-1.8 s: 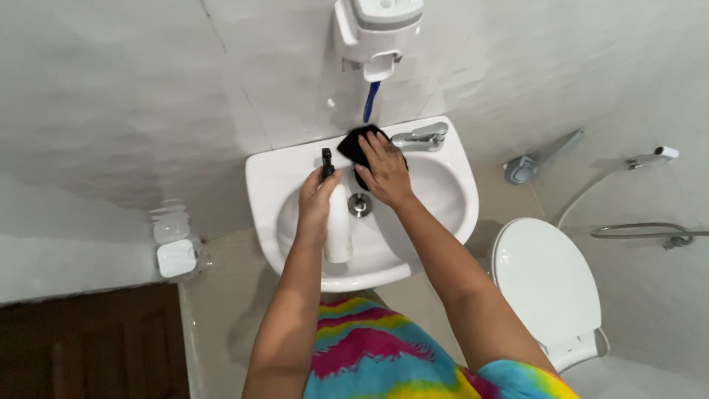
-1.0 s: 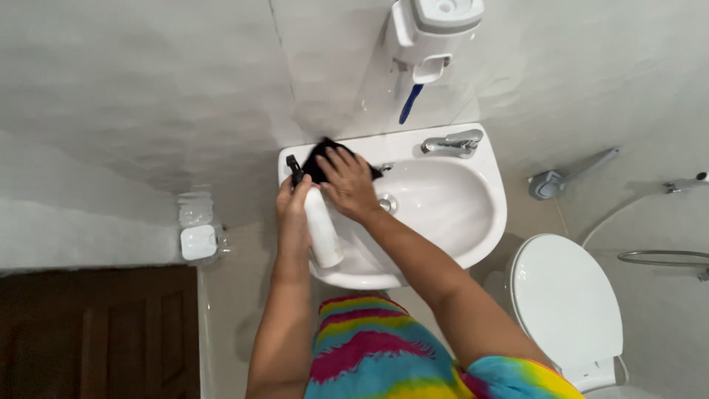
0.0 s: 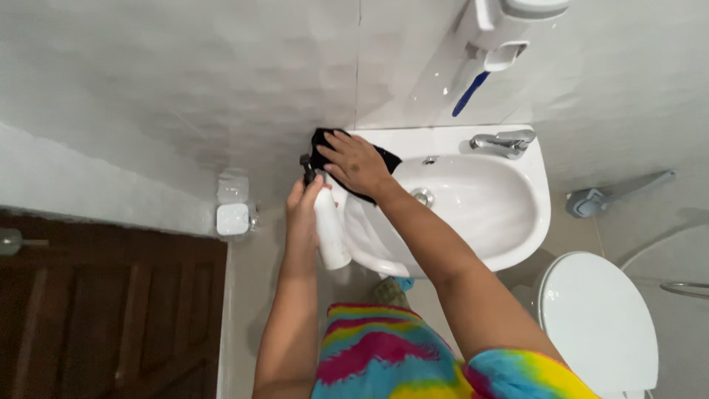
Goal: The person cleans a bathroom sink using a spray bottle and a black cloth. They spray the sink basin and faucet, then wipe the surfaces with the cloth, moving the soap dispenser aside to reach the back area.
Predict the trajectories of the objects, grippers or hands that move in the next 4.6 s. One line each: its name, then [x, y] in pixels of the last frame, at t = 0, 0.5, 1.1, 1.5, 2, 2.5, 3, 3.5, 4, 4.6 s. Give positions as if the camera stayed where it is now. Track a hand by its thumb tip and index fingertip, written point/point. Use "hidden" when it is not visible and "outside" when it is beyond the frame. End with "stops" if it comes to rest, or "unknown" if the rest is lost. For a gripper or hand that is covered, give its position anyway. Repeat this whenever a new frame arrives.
white spray bottle with black trigger: [327, 215] [377, 204] [318, 213] [308, 236] [329, 253] [381, 259] [400, 278] [330, 272] [341, 270] [425, 280]
black cloth: [347, 162] [466, 154] [352, 155] [348, 159] [359, 181] [426, 224] [498, 212] [389, 233] [375, 232] [491, 218]
left hand: [319, 179]/[321, 175] [381, 166]/[382, 175] [306, 176]/[310, 173] [296, 199]/[300, 197] [322, 216]/[324, 210] [377, 223]/[378, 222] [398, 243]/[397, 237] [317, 238]/[320, 234] [331, 234]/[335, 232] [431, 246]/[428, 241]
right hand: [326, 168]/[320, 147] [451, 163]/[459, 138] [332, 168]/[330, 143] [333, 174]/[333, 159] [354, 207]/[347, 166] [391, 230]/[405, 221] [480, 208]/[479, 210] [366, 234]/[370, 217] [351, 225]/[359, 208] [470, 214]/[468, 210]

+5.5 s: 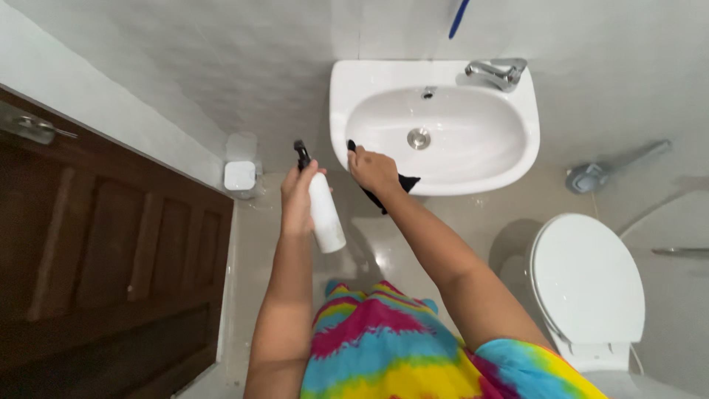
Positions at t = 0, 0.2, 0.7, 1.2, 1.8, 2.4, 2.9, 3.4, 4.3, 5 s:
white spray bottle with black trigger: [321, 199] [335, 200] [403, 198] [383, 182] [361, 154] [363, 158] [380, 166] [390, 173] [339, 167] [344, 167]
black cloth: [382, 183] [381, 183] [441, 182] [451, 168] [405, 177] [393, 172] [414, 162] [447, 159] [370, 157] [365, 170]
left hand: [313, 163]/[316, 164] [329, 161]/[332, 161] [406, 160]/[403, 152] [384, 144]/[382, 140] [363, 116]/[363, 115] [364, 120]/[366, 120] [387, 127]/[386, 128] [403, 136]/[401, 149] [334, 127]/[338, 129] [339, 127]/[344, 128]
right hand: [351, 152]/[359, 159] [355, 159]/[359, 167] [422, 174]/[420, 168] [438, 179]/[439, 165] [401, 192]/[398, 167] [384, 186]/[376, 164] [410, 182]/[401, 159] [433, 176]/[432, 150] [357, 176]/[356, 146] [357, 183]/[346, 162]

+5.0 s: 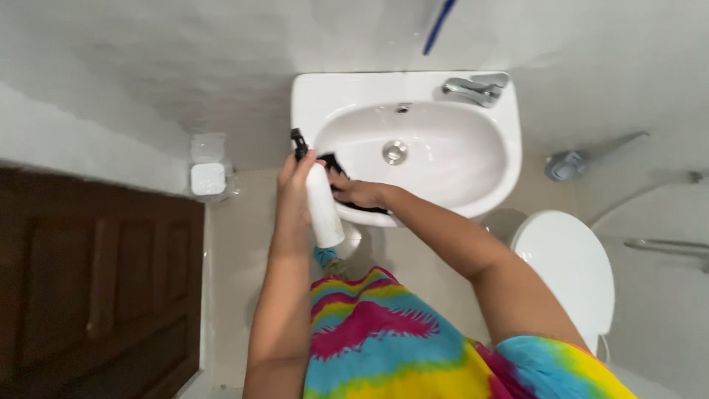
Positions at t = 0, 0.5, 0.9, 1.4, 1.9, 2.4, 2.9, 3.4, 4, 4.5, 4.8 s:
white spray bottle with black trigger: [319, 192] [355, 195] [375, 187] [398, 180] [347, 175] [334, 157] [320, 161] [361, 155] [357, 151] [332, 142] [352, 86]
black cloth: [343, 182] [359, 177] [426, 162] [428, 150] [401, 126] [383, 112] [354, 108] [402, 109] [430, 113] [363, 113] [426, 112]
left hand: [310, 151]/[316, 149] [339, 155]/[341, 153] [357, 150]/[356, 148] [382, 151]/[382, 150] [336, 148]/[336, 146] [320, 136]/[321, 130] [308, 140]/[307, 133] [351, 133]/[353, 129] [346, 123]/[350, 131] [318, 119]/[316, 116] [352, 85]/[312, 67]
right hand: [336, 197]/[323, 174] [347, 193]/[344, 167] [414, 187]/[407, 166] [422, 161]/[404, 144] [402, 136]/[377, 128] [366, 131]/[379, 100] [338, 124]/[350, 96] [388, 118]/[404, 92] [412, 126]/[431, 100] [354, 137]/[358, 104] [411, 129]/[426, 99]

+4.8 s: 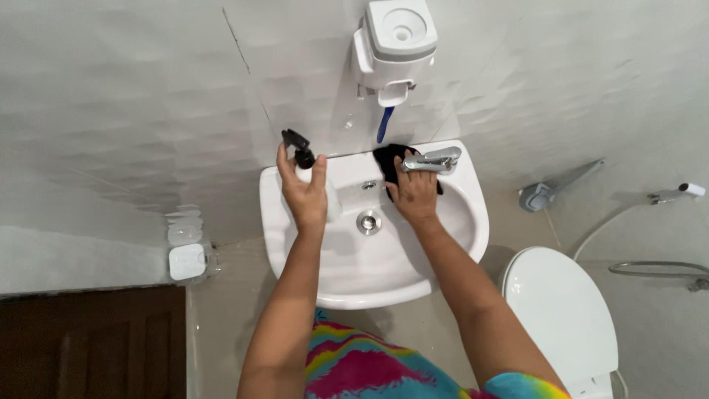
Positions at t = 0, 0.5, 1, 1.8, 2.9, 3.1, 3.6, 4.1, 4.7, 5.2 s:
white spray bottle with black trigger: [315, 181] [336, 150] [332, 148] [340, 156] stops
black cloth: [400, 166] [378, 170] [363, 170] [388, 164] [400, 211] [356, 221] [358, 243] [329, 234] [298, 213] [297, 180]
left hand: [323, 158]/[284, 144] [366, 150]/[298, 129] [347, 151]/[313, 130] [348, 176]/[306, 151] [297, 224]/[273, 205] [319, 226]/[291, 207] [363, 237]/[347, 234] [334, 251]/[324, 227] [304, 236]/[291, 212] [314, 201]/[279, 181]
right hand: [388, 184]/[398, 156] [364, 194]/[372, 162] [347, 191]/[352, 161] [381, 185]/[387, 155] [382, 237]/[394, 202] [337, 245]/[352, 210] [396, 237]/[400, 215] [391, 228]/[397, 216] [394, 223]/[400, 212] [394, 217]/[398, 206]

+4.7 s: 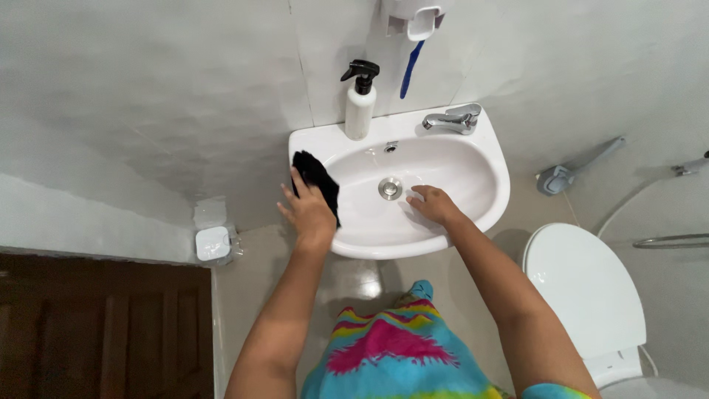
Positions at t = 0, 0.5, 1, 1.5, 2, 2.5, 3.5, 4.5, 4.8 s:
black cloth: [317, 184] [315, 153] [303, 169] [309, 156] [315, 194] [316, 160] [322, 157] [309, 169] [312, 158]
left hand: [322, 206]/[310, 183] [332, 173]/[298, 153] [319, 195]/[279, 163] [325, 171]/[285, 157] [325, 198]/[295, 184] [333, 174]/[292, 153] [339, 172]/[281, 135] [324, 185]/[273, 154] [329, 173]/[274, 137]
right hand: [410, 198]/[414, 188] [410, 191]/[414, 180] [405, 190]/[406, 178] [405, 186]/[407, 176] [396, 188]/[396, 175] [397, 187]/[398, 174] [399, 181]/[400, 167] [400, 175]/[401, 164] [402, 169]/[403, 158]

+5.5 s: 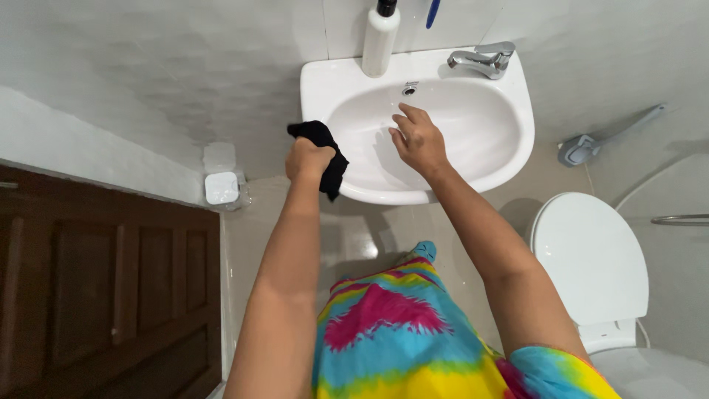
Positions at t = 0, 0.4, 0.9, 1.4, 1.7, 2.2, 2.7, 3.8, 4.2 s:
black cloth: [323, 154] [312, 116] [312, 135] [315, 134] [307, 117] [303, 119] [344, 188] [442, 158] [359, 187]
left hand: [330, 154]/[314, 148] [330, 131]/[272, 88] [321, 138]/[299, 132] [326, 145]/[293, 122] [322, 133]/[271, 89] [311, 134]/[279, 91] [343, 197]/[338, 184] [433, 173]/[430, 162] [358, 200]/[354, 185]
right hand: [394, 131]/[396, 120] [401, 128]/[402, 117] [398, 131]/[399, 121] [403, 133]/[405, 123] [407, 132]/[410, 121] [413, 133]/[417, 122] [438, 127]/[443, 118] [510, 132]/[515, 123] [470, 126]/[475, 117]

